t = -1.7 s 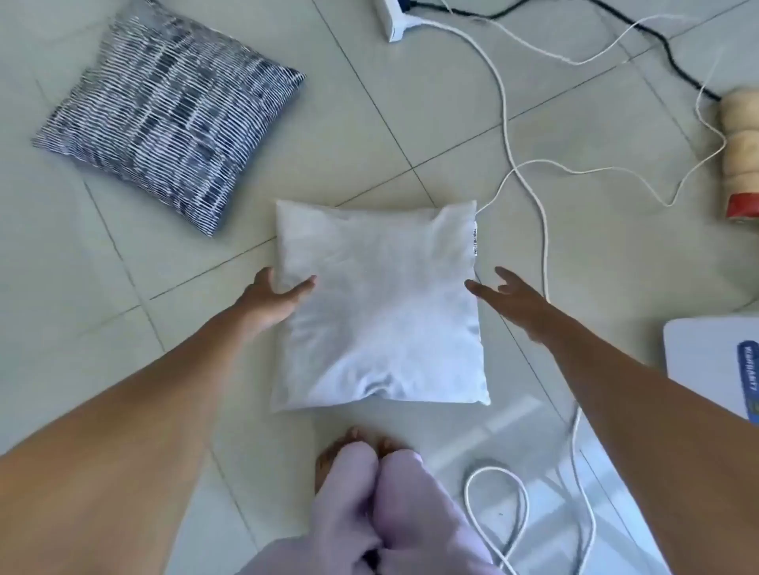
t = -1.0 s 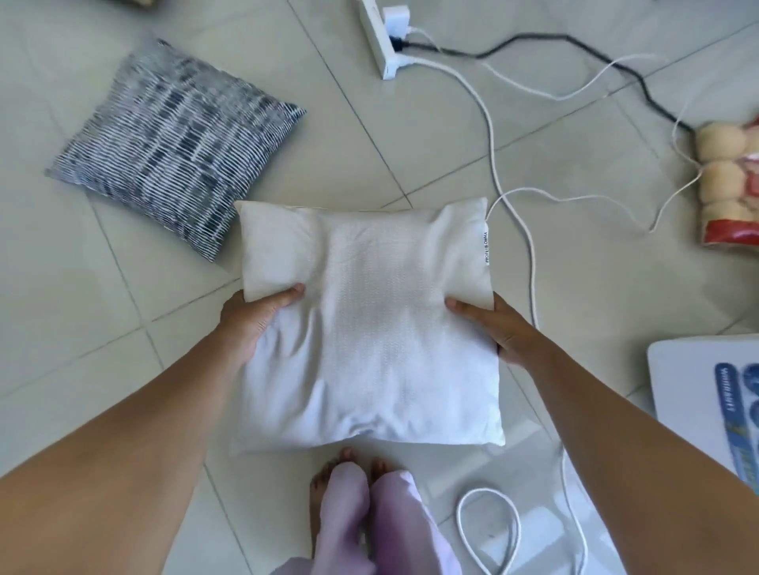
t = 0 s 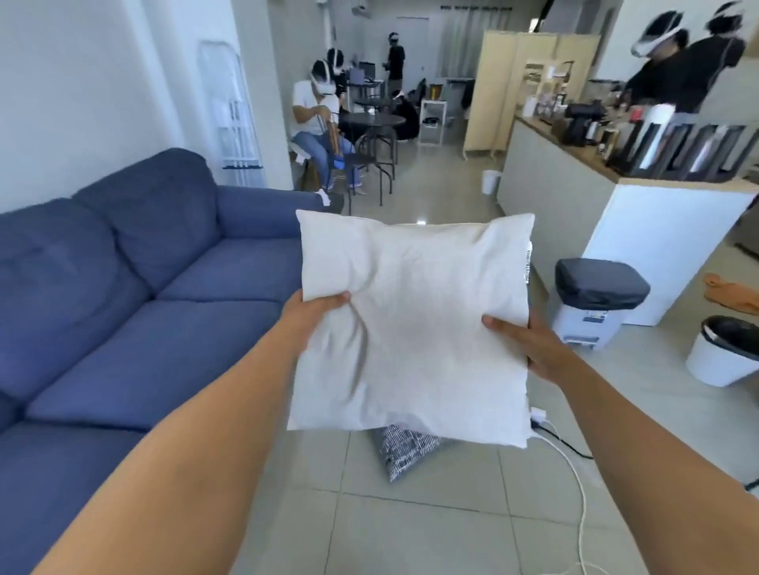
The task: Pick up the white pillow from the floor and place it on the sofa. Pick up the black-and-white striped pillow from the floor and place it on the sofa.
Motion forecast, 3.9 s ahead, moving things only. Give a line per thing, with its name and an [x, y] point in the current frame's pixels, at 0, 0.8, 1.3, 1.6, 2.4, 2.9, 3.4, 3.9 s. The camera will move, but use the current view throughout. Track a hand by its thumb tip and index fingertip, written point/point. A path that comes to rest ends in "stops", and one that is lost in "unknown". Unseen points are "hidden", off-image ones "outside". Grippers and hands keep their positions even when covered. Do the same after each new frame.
white pillow: [413, 327] outside outside outside outside outside outside hidden
left hand: [353, 289]/[335, 284] outside outside outside outside outside outside [248, 298]/[244, 293]
right hand: [484, 321]/[485, 304] outside outside outside outside outside [66, 325]/[71, 322] [334, 312]/[347, 319]

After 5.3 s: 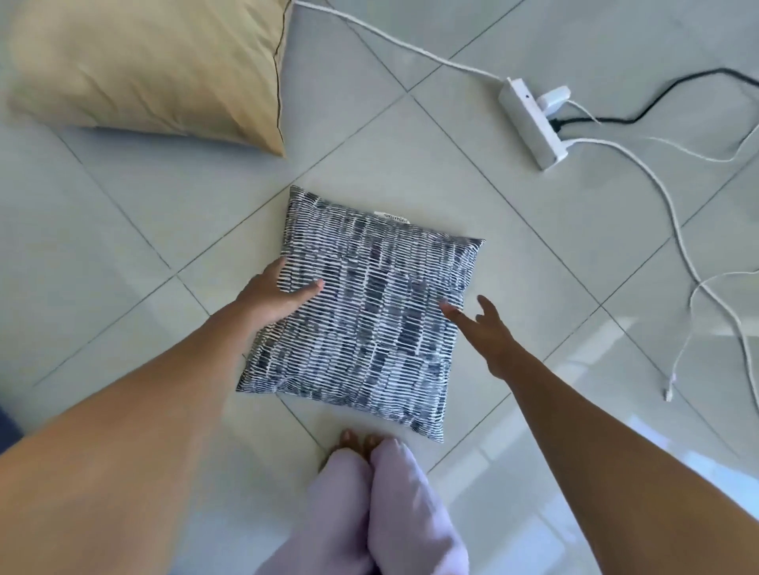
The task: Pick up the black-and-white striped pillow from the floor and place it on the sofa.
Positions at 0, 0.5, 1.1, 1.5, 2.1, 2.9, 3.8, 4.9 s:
black-and-white striped pillow: [362, 312] [362, 313] [309, 87] hidden hidden hidden outside outside
left hand: [330, 277]/[285, 256] [336, 276]/[309, 279] unknown
right hand: [444, 304]/[476, 297] [427, 301]/[428, 296] unknown

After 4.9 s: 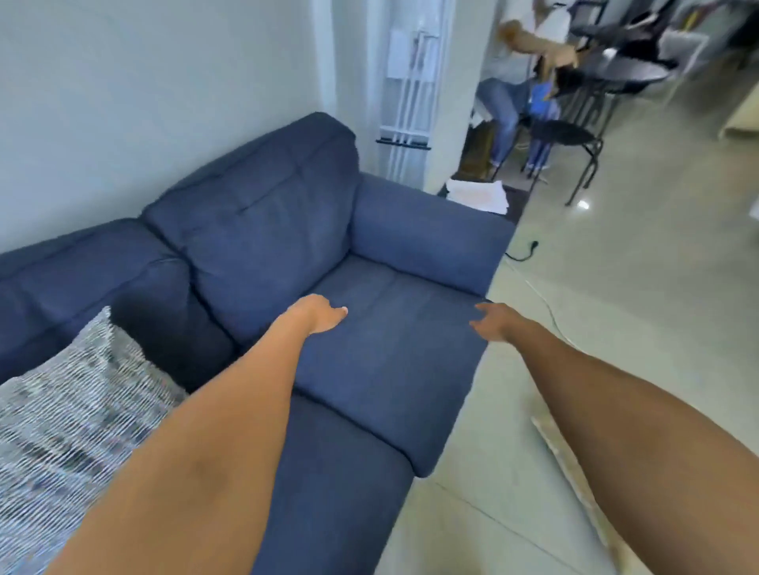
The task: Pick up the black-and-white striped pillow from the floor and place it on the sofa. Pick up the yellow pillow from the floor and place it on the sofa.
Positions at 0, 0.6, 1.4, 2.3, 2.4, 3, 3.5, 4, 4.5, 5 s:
yellow pillow: [581, 492] [581, 492] [581, 492] [627, 482] [642, 472] [653, 322] [450, 233] [319, 243] [315, 285] [320, 283]
left hand: [345, 307]/[322, 302] outside [667, 428]/[638, 410] [703, 408]/[656, 408] [727, 394]/[677, 395] [701, 240]/[644, 257] [476, 187]/[440, 203] [338, 233]/[298, 242] [321, 258]/[299, 261] [246, 200]/[234, 238]
right hand: [475, 323]/[482, 306] outside [740, 519]/outside [758, 494]/[749, 515] outside outside [555, 183]/[535, 188] [398, 190]/[387, 177] [367, 213]/[360, 213] [332, 146]/[340, 160]

